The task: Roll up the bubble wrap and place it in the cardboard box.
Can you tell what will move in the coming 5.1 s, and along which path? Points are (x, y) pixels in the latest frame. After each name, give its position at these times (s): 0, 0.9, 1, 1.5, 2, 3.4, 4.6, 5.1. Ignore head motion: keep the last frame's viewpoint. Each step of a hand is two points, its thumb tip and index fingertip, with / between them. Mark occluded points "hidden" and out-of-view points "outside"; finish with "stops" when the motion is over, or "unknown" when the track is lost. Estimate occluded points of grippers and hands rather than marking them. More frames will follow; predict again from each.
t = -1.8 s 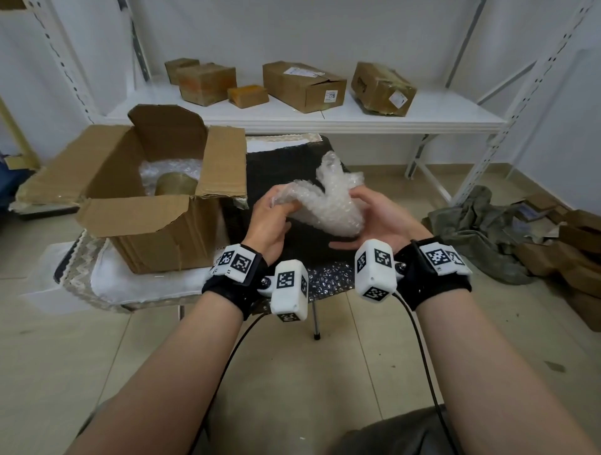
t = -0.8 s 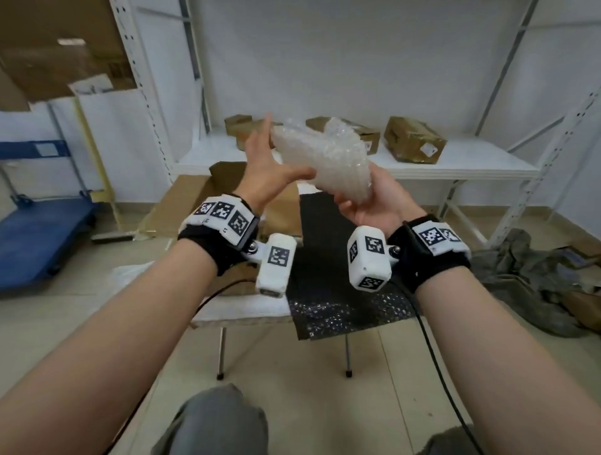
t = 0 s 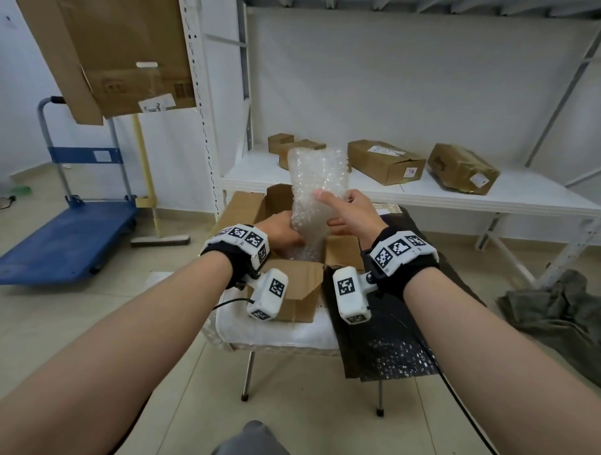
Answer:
clear bubble wrap: (316, 195) (291, 220) (290, 221) (286, 225) (288, 225) (307, 233) (312, 221) (308, 222)
left hand: (307, 244)/(308, 235) (299, 258)/(294, 255) (299, 261)/(294, 257) (314, 256)/(313, 248) (305, 240)/(302, 258) (293, 227)/(317, 227) (301, 229)/(312, 230) (333, 210)/(333, 217)
right hand: (316, 191)/(334, 197) (319, 214)/(303, 198) (317, 214)/(300, 195) (304, 221)/(305, 208) (310, 225)/(310, 223) (306, 254)/(296, 258) (293, 246)/(290, 247) (341, 221)/(334, 229)

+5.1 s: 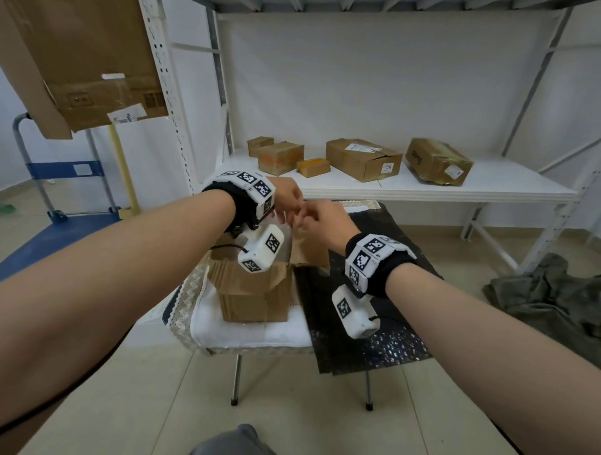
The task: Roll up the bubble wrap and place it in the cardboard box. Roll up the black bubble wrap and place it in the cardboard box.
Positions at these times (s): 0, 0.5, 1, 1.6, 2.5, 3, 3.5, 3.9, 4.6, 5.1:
black bubble wrap sheet: (343, 267) (343, 267) (343, 267) (374, 274) (388, 285) (386, 271) (384, 262) (387, 262) (385, 275) (387, 282)
left hand: (298, 210)/(298, 217) (375, 258)/(372, 262) (370, 308)/(380, 313) (348, 308)/(328, 286) (332, 317)/(345, 297) (341, 305)/(344, 297) (336, 278)/(331, 276) (332, 271)/(325, 267) (332, 272)/(327, 283) (335, 302)/(333, 277)
right hand: (304, 220)/(296, 229) (381, 244)/(374, 248) (398, 279)/(392, 276) (424, 304)/(443, 295) (473, 292)/(447, 285) (457, 287)/(452, 279) (440, 279)/(453, 268) (455, 277)/(450, 274) (439, 291)/(457, 294) (450, 305)/(471, 294)

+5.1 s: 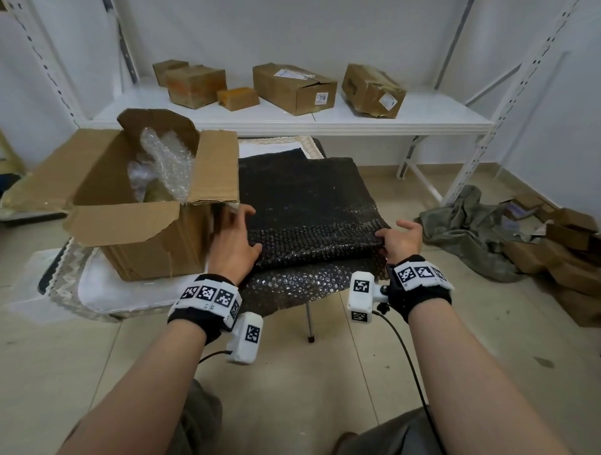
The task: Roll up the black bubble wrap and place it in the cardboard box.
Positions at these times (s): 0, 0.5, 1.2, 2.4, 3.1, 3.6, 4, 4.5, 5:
black bubble wrap sheet: (308, 216) (312, 217) (329, 230) (338, 243) (323, 235) (317, 224) (313, 239) (327, 232) (327, 227)
left hand: (259, 245)/(254, 218) (269, 254)/(277, 234) (306, 265)/(308, 259) (319, 262)/(310, 243) (301, 240)/(289, 237) (288, 235)/(261, 218) (285, 248)/(285, 209) (317, 257)/(314, 207) (319, 240)/(302, 207)
right hand: (377, 235)/(396, 223) (387, 216)/(396, 218) (355, 211)/(353, 216) (344, 236)/(363, 231) (324, 239)/(343, 226) (318, 244)/(320, 226) (307, 234)/(321, 228) (329, 210)/(318, 219) (320, 219)/(325, 214)

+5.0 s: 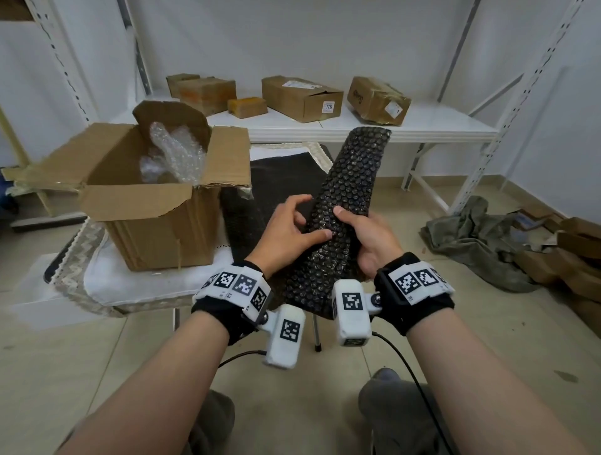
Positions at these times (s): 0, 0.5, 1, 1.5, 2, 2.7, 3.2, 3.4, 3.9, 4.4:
clear bubble wrap: (178, 153) (178, 153) (178, 153) (178, 153) (178, 153) (178, 153) (178, 153) (174, 154) (165, 142) (165, 142)
black bubble wrap sheet: (338, 218) (333, 196) (326, 159) (279, 142) outside (117, 56) (115, 57) (117, 76) (119, 97) (119, 117)
left hand: (330, 229)/(313, 198) (325, 242)/(322, 227) (323, 216)/(316, 199) (288, 157)/(270, 145) (110, 45)/outside (94, 108)/(88, 70) (100, 118)/(86, 48) (109, 141)/(89, 70) (138, 121)/(93, 84) (109, 98)/(121, 64)
right hand: (331, 210)/(335, 207) (330, 202)/(329, 193) (327, 190)/(315, 196) (282, 168)/(270, 172) (157, 71)/(170, 95) (145, 210)/(165, 164) (183, 209)/(158, 141) (137, 184)/(154, 135) (122, 195)/(133, 171) (134, 202)/(144, 200)

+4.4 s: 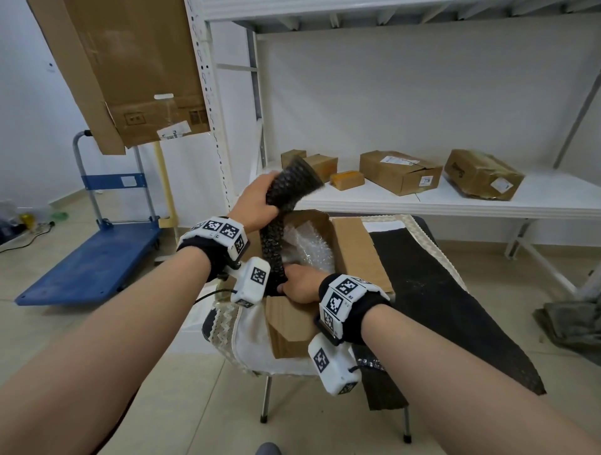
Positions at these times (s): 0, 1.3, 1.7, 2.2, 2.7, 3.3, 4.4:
black bubble wrap sheet: (277, 220) (279, 260) (277, 260) (273, 265) (279, 263) (276, 270) (280, 272)
left hand: (274, 209)/(284, 183) (300, 227)/(282, 218) (281, 232)/(281, 224) (270, 252)/(282, 245) (270, 258)/(287, 247) (269, 250)/(290, 258) (270, 248)/(288, 254)
right hand: (279, 286)/(281, 280) (277, 292)/(290, 266) (269, 283)/(286, 261) (267, 290)/(277, 273) (264, 285)/(273, 294) (277, 276)/(301, 262) (288, 278)/(310, 265)

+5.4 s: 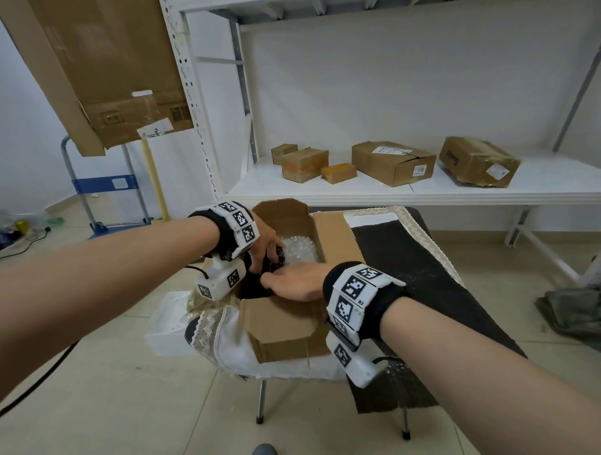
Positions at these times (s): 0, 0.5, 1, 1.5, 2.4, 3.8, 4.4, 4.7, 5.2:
black bubble wrap sheet: (259, 277) (260, 275) (263, 267) (266, 259) stops
black bubble wrap sheet: (415, 281) (415, 281) (415, 281) (415, 281) (440, 314) (459, 334) (461, 337) (456, 334) (461, 334)
left hand: (255, 268)/(277, 256) (252, 269)/(272, 256) (312, 245)/(314, 233) (436, 310)/(431, 305) (462, 378)/(452, 335) (395, 333)/(376, 308) (387, 344)/(381, 332) (387, 343)/(376, 336) (423, 378)/(399, 342)
right hand: (259, 274)/(271, 287) (268, 271)/(279, 283) (344, 234)/(345, 239) (447, 287)/(458, 290) (515, 331)/(518, 321) (515, 329)/(529, 340) (510, 335)/(523, 345) (510, 335)/(512, 341) (506, 348)/(513, 346)

